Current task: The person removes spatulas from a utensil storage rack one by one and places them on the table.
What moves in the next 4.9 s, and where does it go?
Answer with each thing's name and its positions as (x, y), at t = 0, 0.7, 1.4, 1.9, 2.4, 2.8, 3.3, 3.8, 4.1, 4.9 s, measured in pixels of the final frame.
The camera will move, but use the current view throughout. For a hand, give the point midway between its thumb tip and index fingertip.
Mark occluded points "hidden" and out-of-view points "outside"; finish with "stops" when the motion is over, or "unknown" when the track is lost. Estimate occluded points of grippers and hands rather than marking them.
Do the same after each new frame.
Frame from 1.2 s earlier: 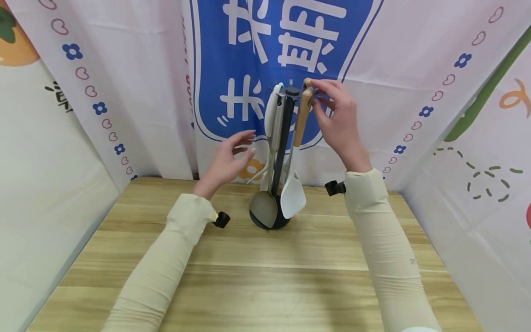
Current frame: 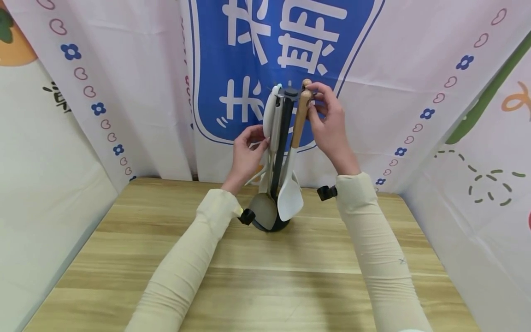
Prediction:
white spatula with white handle: (267, 138) (265, 144) (259, 145) (258, 143) (254, 144) (253, 145) (250, 150) (247, 159) (243, 160) (230, 158)
left hand: (260, 134) (257, 134) (254, 135) (252, 133) (246, 129) (244, 130) (240, 134) (239, 142) (236, 144) (225, 147)

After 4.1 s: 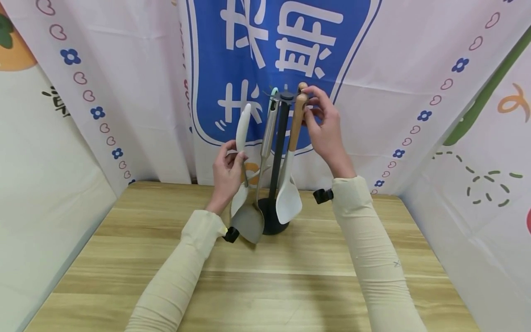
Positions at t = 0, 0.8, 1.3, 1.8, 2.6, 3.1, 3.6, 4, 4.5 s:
white spatula with white handle: (241, 162) (228, 160) (223, 164) (222, 171) (225, 193) (225, 199) (226, 206) (226, 212) (224, 217)
left hand: (234, 147) (224, 149) (218, 149) (217, 155) (219, 166) (220, 170) (223, 174) (224, 178) (223, 182)

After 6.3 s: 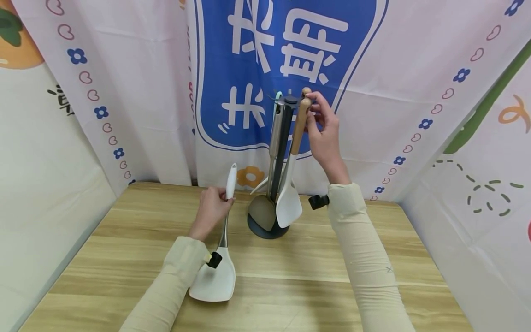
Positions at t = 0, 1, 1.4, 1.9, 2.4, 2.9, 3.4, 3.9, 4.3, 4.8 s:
white spatula with white handle: (224, 233) (226, 239) (225, 241) (227, 241) (226, 241) (226, 240) (227, 240) (226, 243) (223, 256) (223, 256)
left hand: (225, 198) (227, 206) (228, 207) (228, 210) (227, 212) (227, 215) (228, 215) (225, 211) (230, 195) (250, 175)

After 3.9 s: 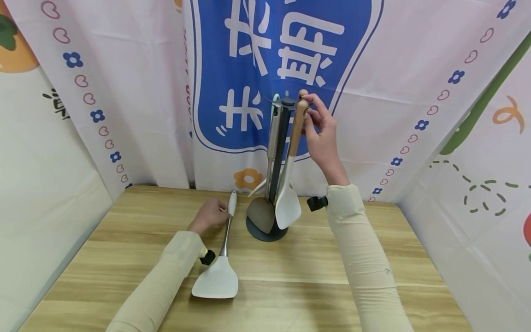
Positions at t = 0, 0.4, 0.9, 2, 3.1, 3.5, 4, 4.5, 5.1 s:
white spatula with white handle: (225, 246) (218, 258) stops
stainless steel spatula: (270, 172) (270, 172) (270, 172) (271, 172) (266, 176) (264, 177) (257, 177) (253, 177) (239, 178)
left hand: (223, 214) (228, 198) (248, 178) (267, 154) (263, 151) (261, 153) (254, 153) (250, 155) (237, 155)

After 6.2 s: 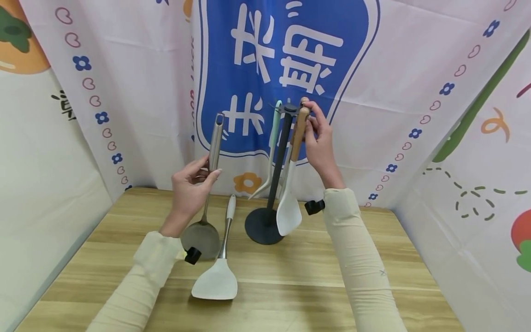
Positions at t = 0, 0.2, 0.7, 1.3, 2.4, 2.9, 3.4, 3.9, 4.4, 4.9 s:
stainless steel spatula: (209, 189) (207, 191) (195, 203) (190, 213) (188, 226) (189, 233) (187, 235) (183, 244) (183, 247) (182, 250)
left hand: (208, 162) (205, 164) (195, 171) (191, 176) (190, 185) (195, 193) (191, 194) (190, 201) (194, 211) (193, 215)

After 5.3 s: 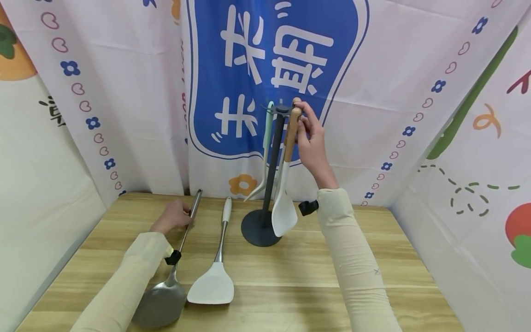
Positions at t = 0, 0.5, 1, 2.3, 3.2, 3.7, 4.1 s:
stainless steel spatula: (177, 255) (177, 256) (176, 257) (196, 210) stops
left hand: (186, 221) (186, 222) (186, 222) (228, 176) (260, 153) (260, 152) (255, 151)

